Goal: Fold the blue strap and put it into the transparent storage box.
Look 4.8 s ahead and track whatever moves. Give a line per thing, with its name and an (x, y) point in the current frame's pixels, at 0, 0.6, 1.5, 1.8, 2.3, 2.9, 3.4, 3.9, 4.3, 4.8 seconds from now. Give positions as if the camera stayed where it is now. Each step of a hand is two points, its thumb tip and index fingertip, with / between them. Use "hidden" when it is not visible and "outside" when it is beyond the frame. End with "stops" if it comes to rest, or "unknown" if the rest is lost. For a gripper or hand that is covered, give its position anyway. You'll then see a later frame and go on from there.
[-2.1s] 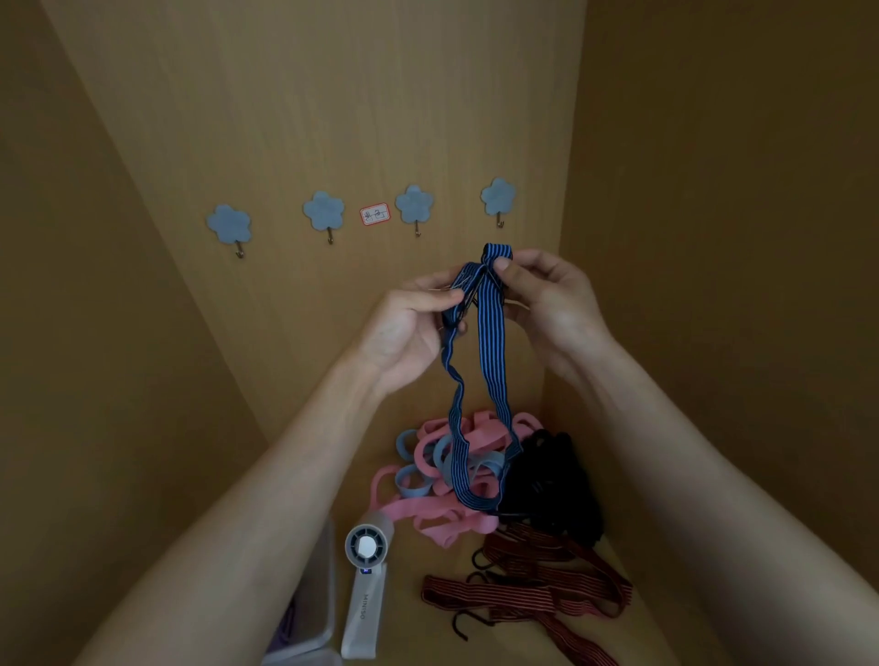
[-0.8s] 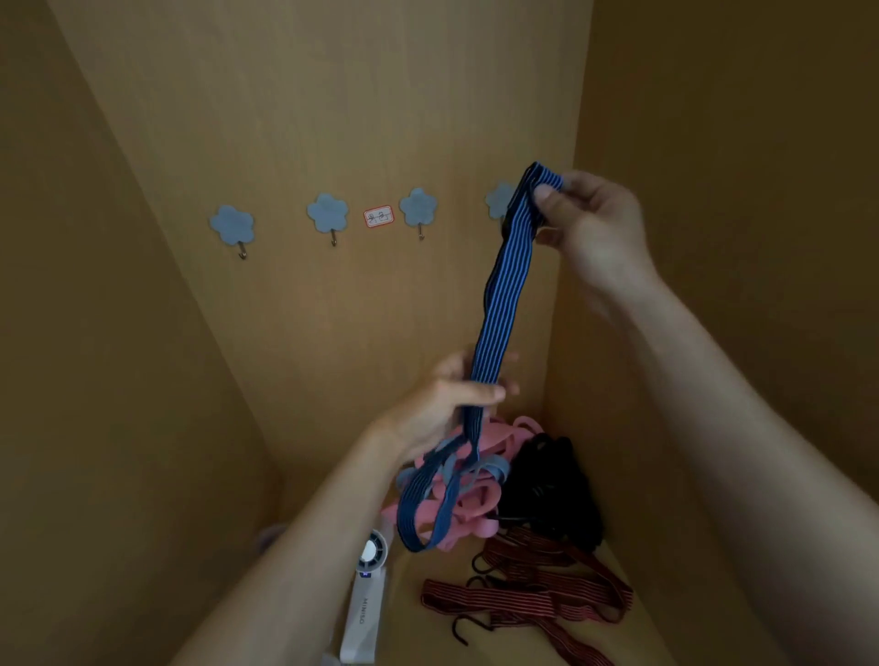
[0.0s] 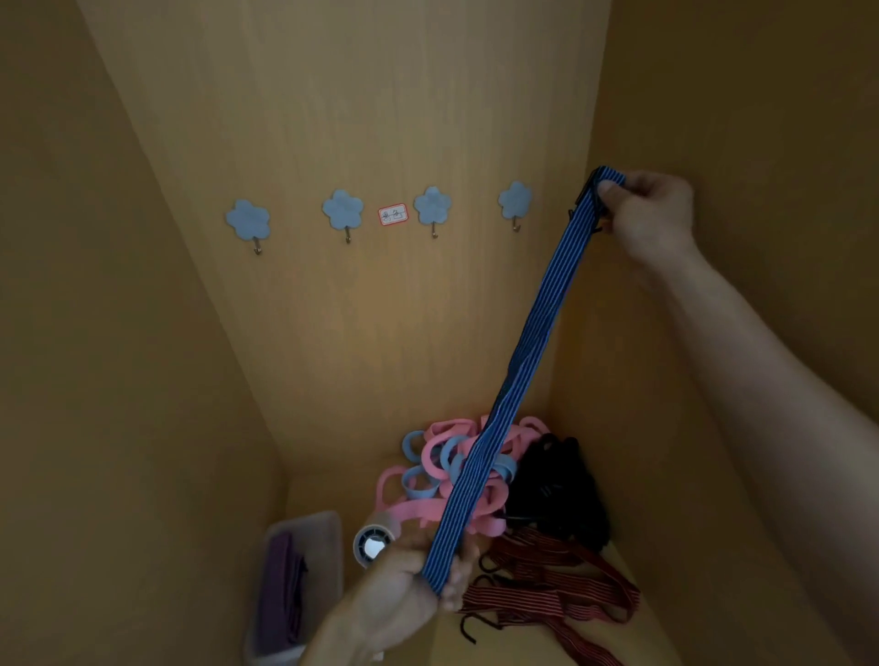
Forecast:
blue striped strap: (519, 373) (522, 366) (495, 409) (501, 404) (492, 398) (505, 347) (499, 365) (492, 373) (506, 396) (474, 479)
left hand: (466, 574)/(486, 555) (431, 535)/(441, 527) (490, 272)/(523, 290) (511, 306)/(525, 288) (510, 308)/(502, 252) (516, 431)/(536, 435) (465, 445)/(487, 496) (439, 491)/(450, 518) (399, 524)/(421, 499) (356, 521)/(392, 504)
right hand: (601, 183)/(594, 186) (602, 204)/(594, 201) (505, 291)/(509, 262) (526, 292)/(524, 282) (510, 284)/(504, 251) (541, 216)/(528, 210) (563, 184)/(556, 184) (562, 205)/(558, 201) (596, 250)/(579, 244) (564, 374)/(550, 374)

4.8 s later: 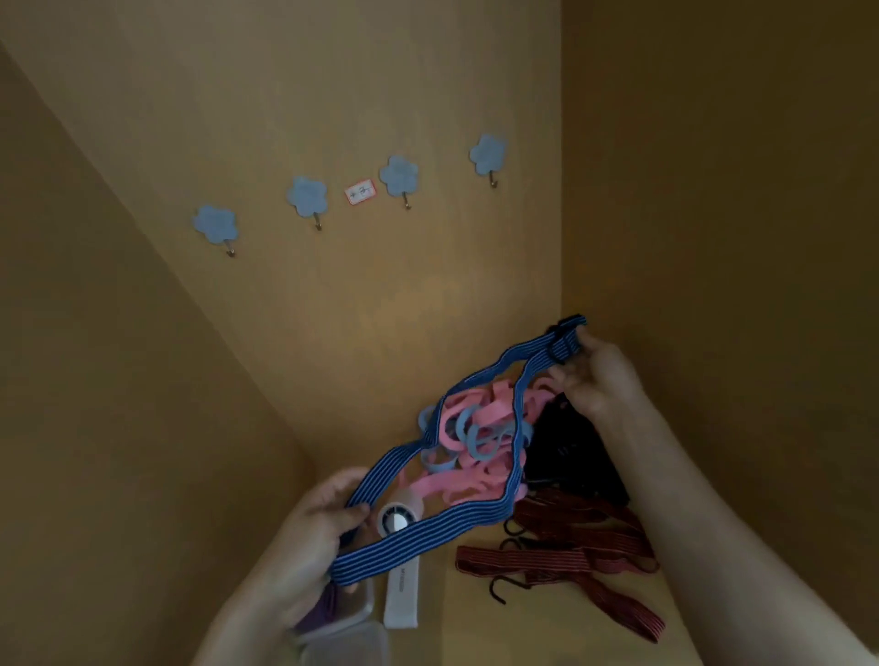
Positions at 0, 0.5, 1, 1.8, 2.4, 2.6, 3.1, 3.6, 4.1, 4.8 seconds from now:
blue striped strap: (481, 453) (539, 600) (546, 601) (509, 544) (499, 461) (504, 425) (473, 426) (483, 426) (500, 403) (511, 466)
left hand: (366, 507)/(396, 488) (425, 650)/(456, 633) (479, 571)/(491, 565) (491, 487)/(500, 521) (420, 553)/(451, 489) (410, 603)/(426, 556) (403, 582)/(441, 578) (477, 616)/(476, 610) (517, 352)/(506, 327) (500, 432)/(519, 407)
right hand: (567, 334)/(553, 335) (600, 474)/(606, 473) (570, 493)/(551, 476) (522, 489)/(522, 460) (565, 360)/(554, 371) (596, 242)/(588, 262) (537, 228)/(536, 242) (512, 262)/(505, 279) (497, 268)/(492, 281) (508, 401)/(499, 402)

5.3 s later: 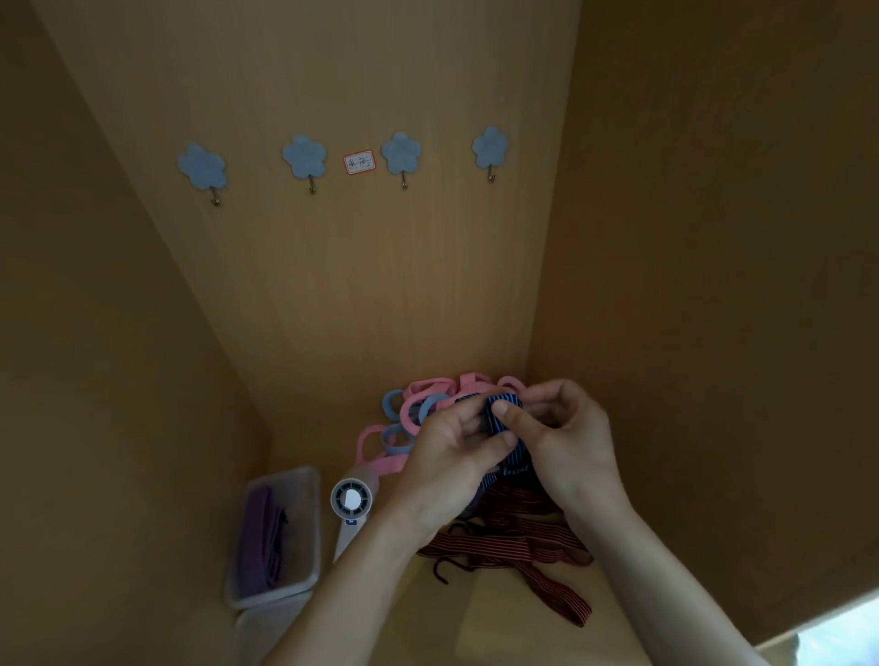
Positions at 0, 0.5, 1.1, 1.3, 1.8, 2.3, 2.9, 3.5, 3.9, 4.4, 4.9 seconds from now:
blue striped strap: (505, 442) (474, 455) (423, 486) (411, 492) (421, 446) (412, 430) (435, 481) (437, 520) (418, 538) (416, 494) (398, 480)
left hand: (510, 431)/(522, 399) (453, 452)/(487, 420) (385, 495)/(398, 509) (378, 496)/(388, 508) (408, 434)/(413, 399) (412, 391)/(409, 385) (443, 481)/(458, 446) (446, 540)/(442, 492) (434, 558)/(431, 525) (428, 506)/(422, 484) (419, 437)/(436, 444)
right hand: (495, 402)/(517, 399) (510, 416)/(490, 423) (439, 483)/(431, 497) (432, 490)/(437, 496) (430, 464)/(429, 455) (426, 457)/(432, 439) (461, 475)/(454, 477) (464, 504)/(464, 493) (440, 494)/(466, 513) (446, 479)/(455, 469) (398, 526)/(409, 466)

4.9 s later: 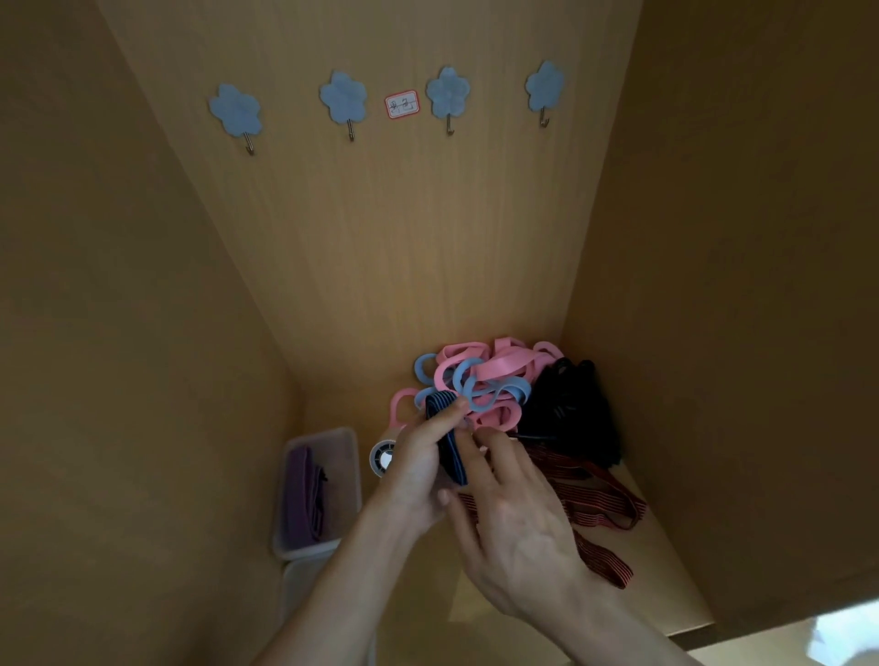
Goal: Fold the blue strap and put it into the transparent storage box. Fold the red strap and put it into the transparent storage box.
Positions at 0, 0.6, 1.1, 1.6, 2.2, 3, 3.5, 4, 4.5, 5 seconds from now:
blue striped strap: (448, 442) (352, 533) (324, 466) (323, 493) (335, 488) (340, 489) (338, 486) (336, 486) (338, 480) (340, 478)
red striped strap with hooks: (591, 549) (591, 549) (591, 549) (591, 549) (591, 549) (591, 549) (591, 549) (591, 549) (514, 507) (513, 504)
left hand: (469, 399)/(482, 407) (362, 485)/(380, 498) (306, 460)/(324, 457) (324, 502)/(332, 493) (328, 518)/(333, 473) (332, 509)/(325, 460) (351, 503)/(337, 467) (344, 499)/(332, 457) (352, 496)/(324, 474) (339, 501)/(330, 482)
right hand: (452, 487)/(460, 429) (388, 572)/(358, 514) (347, 508)/(336, 475) (332, 506)/(310, 477) (349, 553)/(325, 496) (387, 456)/(373, 455) (416, 470)/(398, 468) (533, 478)/(514, 474) (537, 510)/(517, 504) (525, 527)/(522, 498)

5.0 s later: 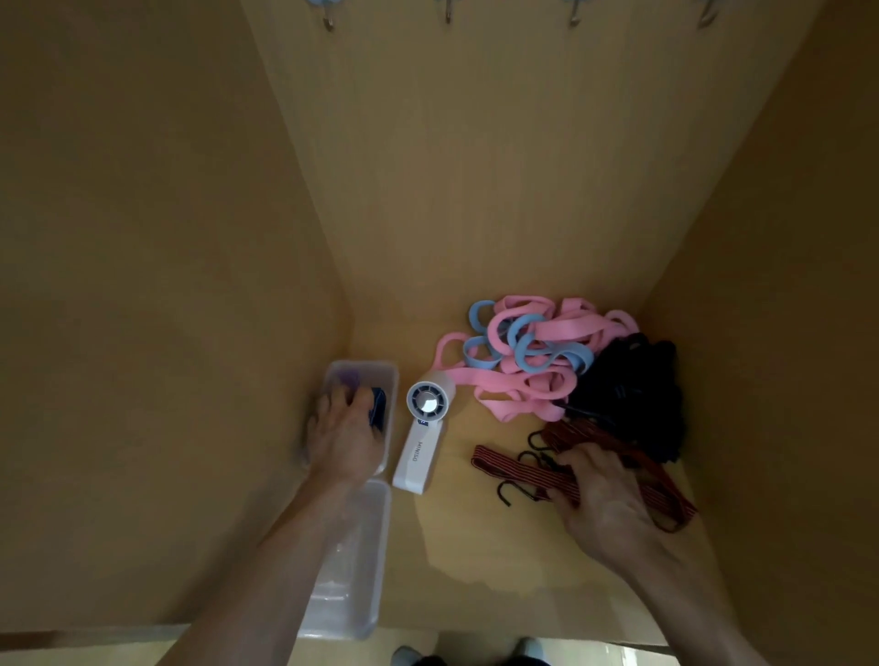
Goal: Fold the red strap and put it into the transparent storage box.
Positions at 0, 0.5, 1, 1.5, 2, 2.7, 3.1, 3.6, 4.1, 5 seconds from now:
blue striped strap: (376, 408) (370, 414) (369, 418) (369, 426) (378, 422) (364, 385) (364, 409) (347, 424) (362, 418) (375, 427)
red striped strap with hooks: (549, 479) (561, 463) (545, 479) (542, 482) (533, 478) (525, 461) stops
left hand: (372, 430)/(366, 410) (367, 429)/(357, 393) (363, 444)/(358, 402) (359, 445)/(357, 419) (379, 448)/(359, 385) (349, 398)/(358, 417) (363, 425)/(367, 437) (337, 449)/(349, 414) (358, 443)/(354, 401) (500, 511)/(494, 495)
right hand: (554, 501)/(559, 472) (577, 460)/(570, 446) (624, 383)/(614, 386) (615, 382)/(620, 386) (580, 402)/(578, 409) (445, 421)/(435, 395) (376, 463)/(364, 424) (359, 439)/(352, 413) (382, 459)/(369, 443) (572, 514)/(583, 519)

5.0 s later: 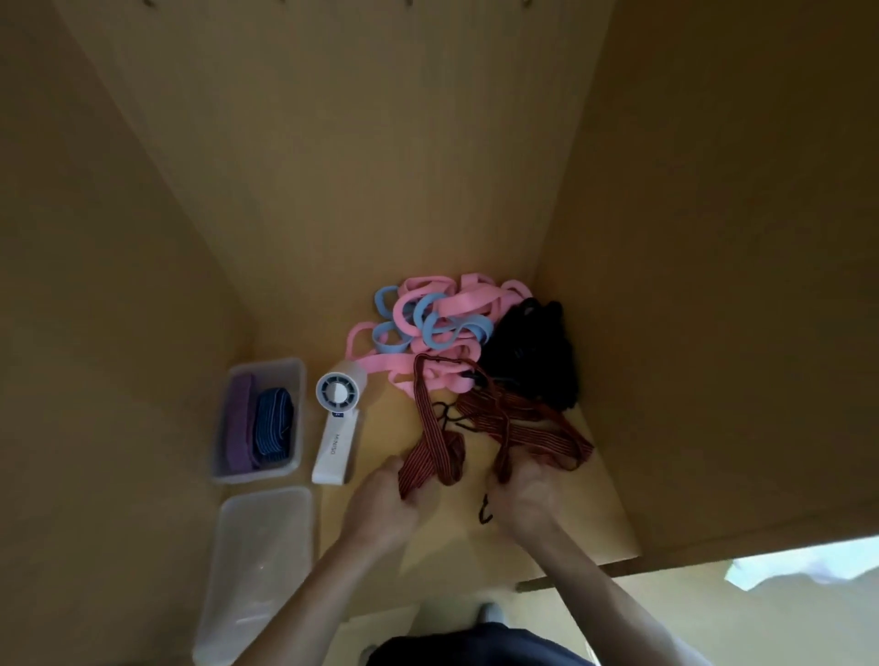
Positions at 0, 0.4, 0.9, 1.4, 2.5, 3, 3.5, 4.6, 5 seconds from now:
red striped strap with hooks: (439, 437) (448, 425) (499, 429) (436, 368) (528, 312) (497, 342) (466, 340) (382, 387) (420, 414)
left hand: (420, 482)/(415, 469) (401, 462)/(397, 436) (526, 379)/(526, 366) (488, 307)/(476, 287) (568, 232)/(572, 214) (506, 208)/(537, 224) (532, 261)/(526, 233) (340, 261)/(351, 271) (441, 297)/(431, 300)
right hand: (488, 471)/(498, 473) (556, 383)/(540, 389) (598, 294)/(582, 269) (648, 278)/(604, 214) (563, 142)/(605, 126) (539, 196)/(574, 193) (546, 188)/(559, 180) (388, 424)/(387, 428) (469, 259)/(456, 294)

